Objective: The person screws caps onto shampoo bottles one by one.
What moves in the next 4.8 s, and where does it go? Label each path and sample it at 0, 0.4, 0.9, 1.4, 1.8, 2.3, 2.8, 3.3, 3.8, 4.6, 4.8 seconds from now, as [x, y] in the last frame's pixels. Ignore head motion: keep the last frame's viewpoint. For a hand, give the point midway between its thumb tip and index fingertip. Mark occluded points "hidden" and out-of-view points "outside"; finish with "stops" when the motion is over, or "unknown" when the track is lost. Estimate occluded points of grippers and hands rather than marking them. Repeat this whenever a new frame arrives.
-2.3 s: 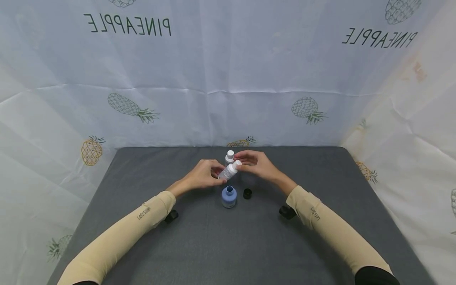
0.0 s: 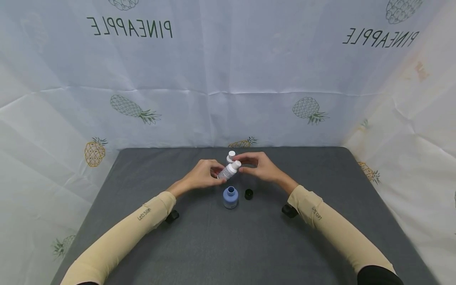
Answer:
right hand: [236, 166] [236, 166] [237, 165] [237, 166] [237, 166] [235, 165] [235, 167] [236, 168] [241, 166] [249, 169] [249, 170]

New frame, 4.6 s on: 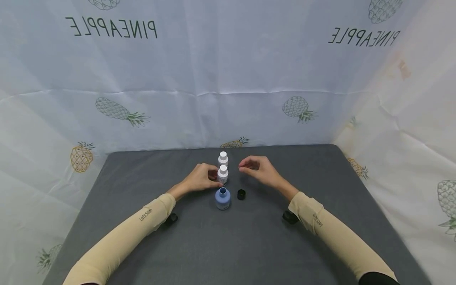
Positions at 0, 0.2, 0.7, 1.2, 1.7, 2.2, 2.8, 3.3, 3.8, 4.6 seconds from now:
blue shampoo bottle: [223, 199] [223, 199] [223, 199] [223, 199] [222, 199] [223, 199] [218, 191] stops
black bottle cap: [242, 194] [242, 194] [242, 194] [242, 194] [242, 194] [241, 195] [241, 186] [232, 184] [233, 183] [229, 181]
left hand: [222, 182] [222, 182] [216, 184] [217, 201] [221, 202] [221, 203] [215, 196] stops
right hand: [240, 169] [240, 171] [242, 171] [241, 178] [241, 190] [238, 199] [239, 190] [229, 189] [228, 188] [226, 184]

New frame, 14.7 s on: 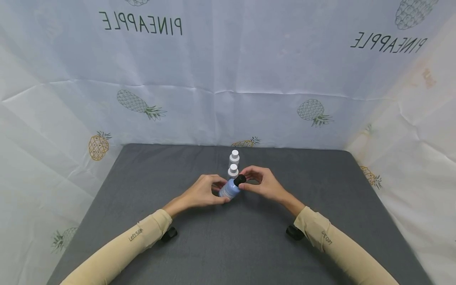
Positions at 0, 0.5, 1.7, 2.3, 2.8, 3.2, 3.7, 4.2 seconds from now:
black bottle cap: [240, 180] [240, 180] [241, 181] [241, 182] [240, 182] [240, 182] [238, 183] [235, 187]
right hand: [240, 183] [240, 184] [239, 184] [239, 184] [239, 185] [239, 184] [246, 180] [251, 181]

